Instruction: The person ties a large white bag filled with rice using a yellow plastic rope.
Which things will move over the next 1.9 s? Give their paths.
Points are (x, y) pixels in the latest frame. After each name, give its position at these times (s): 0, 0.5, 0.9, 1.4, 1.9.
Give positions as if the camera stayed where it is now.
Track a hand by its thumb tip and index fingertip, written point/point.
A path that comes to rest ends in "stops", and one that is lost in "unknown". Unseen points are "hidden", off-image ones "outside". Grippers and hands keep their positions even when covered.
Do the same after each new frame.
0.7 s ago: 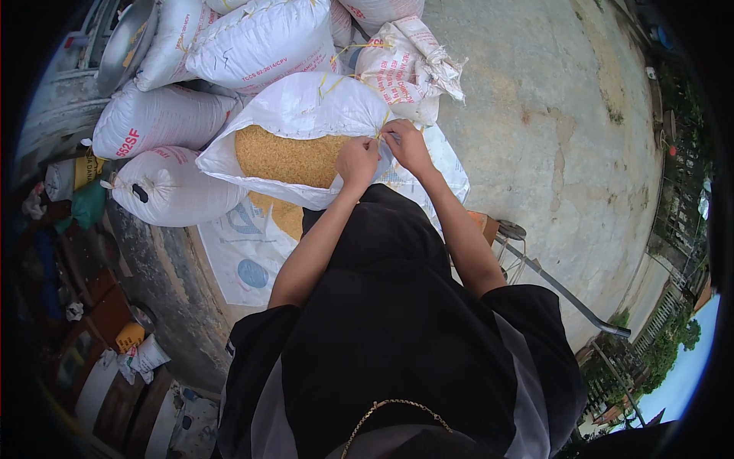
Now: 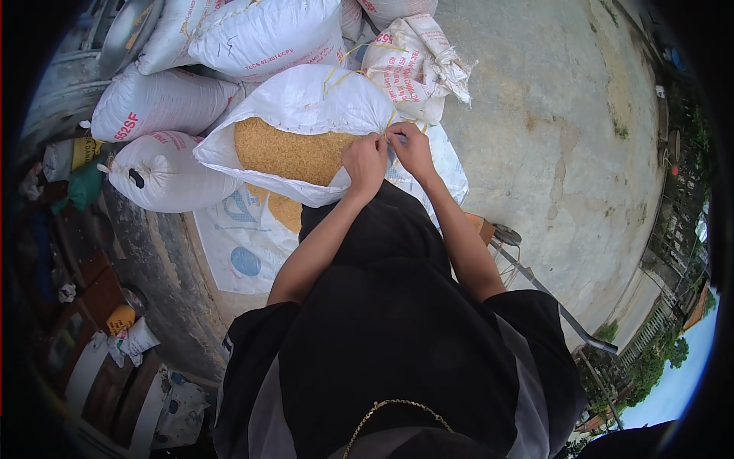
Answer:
left hand: (384, 138)/(378, 144) (384, 136)/(378, 136) (382, 134)/(373, 121) (370, 142)/(367, 134) (383, 136)/(377, 127)
right hand: (391, 136)/(391, 130) (392, 130)/(391, 127) (401, 105)/(403, 104) (398, 112)/(401, 113) (388, 117)/(393, 123)

